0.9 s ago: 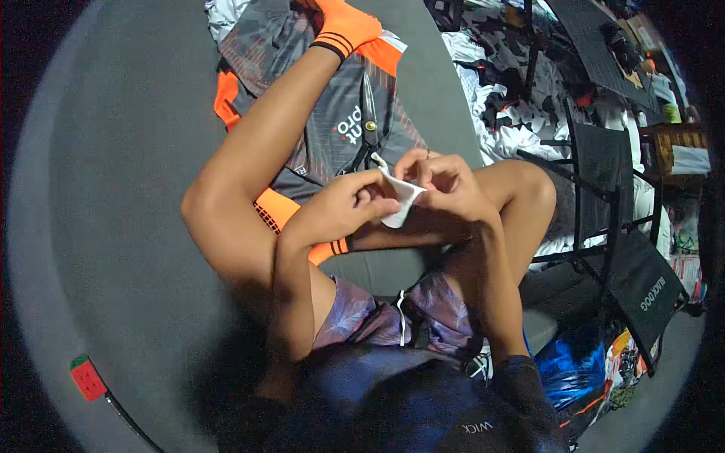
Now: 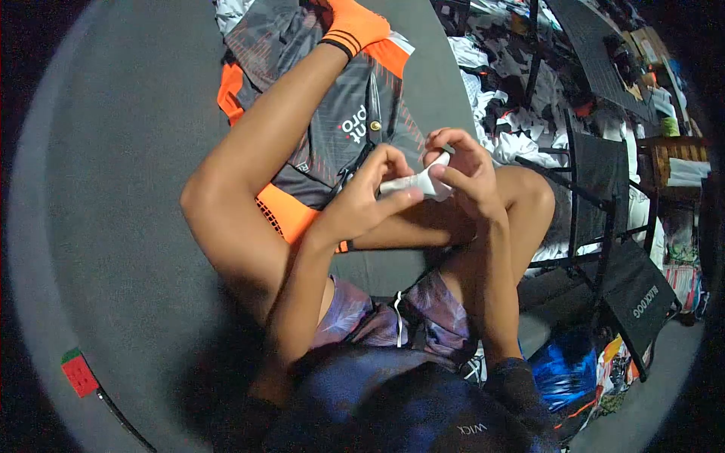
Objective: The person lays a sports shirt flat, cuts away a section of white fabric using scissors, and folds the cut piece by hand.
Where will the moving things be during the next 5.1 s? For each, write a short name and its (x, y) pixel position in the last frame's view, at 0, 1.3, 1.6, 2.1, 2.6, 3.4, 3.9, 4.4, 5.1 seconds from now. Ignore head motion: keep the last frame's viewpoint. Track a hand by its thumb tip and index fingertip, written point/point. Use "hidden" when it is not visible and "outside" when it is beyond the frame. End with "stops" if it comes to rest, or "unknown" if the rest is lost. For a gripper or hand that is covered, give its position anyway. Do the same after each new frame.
white fabric piece: (421, 183) (411, 228) (425, 214) (423, 216) (424, 221) (435, 217) (427, 223) (441, 232) (451, 239)
left hand: (416, 189)/(406, 174) (391, 231)/(411, 171) (405, 210)/(408, 198) (407, 195)/(402, 192) (411, 191)/(405, 196) (422, 198)/(414, 212) (430, 199)/(413, 208) (431, 218)/(407, 236) (444, 215)/(427, 237)
right hand: (434, 173)/(435, 142) (436, 241)/(436, 210) (427, 192)/(426, 164) (420, 193)/(414, 191) (417, 199)/(417, 203) (456, 190)/(447, 210) (431, 207)/(431, 212) (466, 213)/(456, 228) (481, 203)/(472, 235)

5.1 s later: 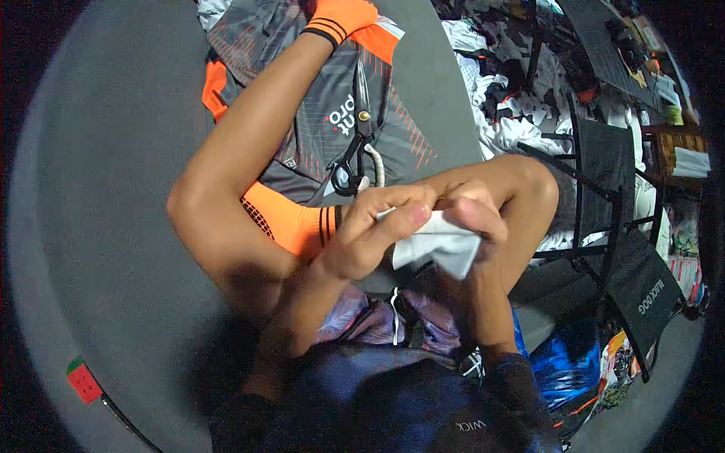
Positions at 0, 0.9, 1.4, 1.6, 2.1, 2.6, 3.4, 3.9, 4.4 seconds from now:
white fabric piece: (437, 241) (431, 251) (388, 236) (380, 225) (388, 225) (392, 243) (408, 260) (395, 270) (387, 244)
left hand: (429, 215)/(412, 238) (305, 181)/(342, 231) (356, 192)/(355, 211) (365, 195)/(366, 215) (373, 205)/(371, 212) (398, 226)/(389, 231) (391, 244)/(375, 261) (360, 252)/(353, 272) (342, 221)/(350, 233)
right hand: (471, 201)/(463, 235) (522, 169)/(477, 221) (422, 204)/(415, 203) (409, 196)/(400, 188) (397, 233)/(400, 232) (403, 229)/(405, 241) (424, 229)/(421, 257) (425, 235)/(410, 260) (421, 202)/(394, 236)

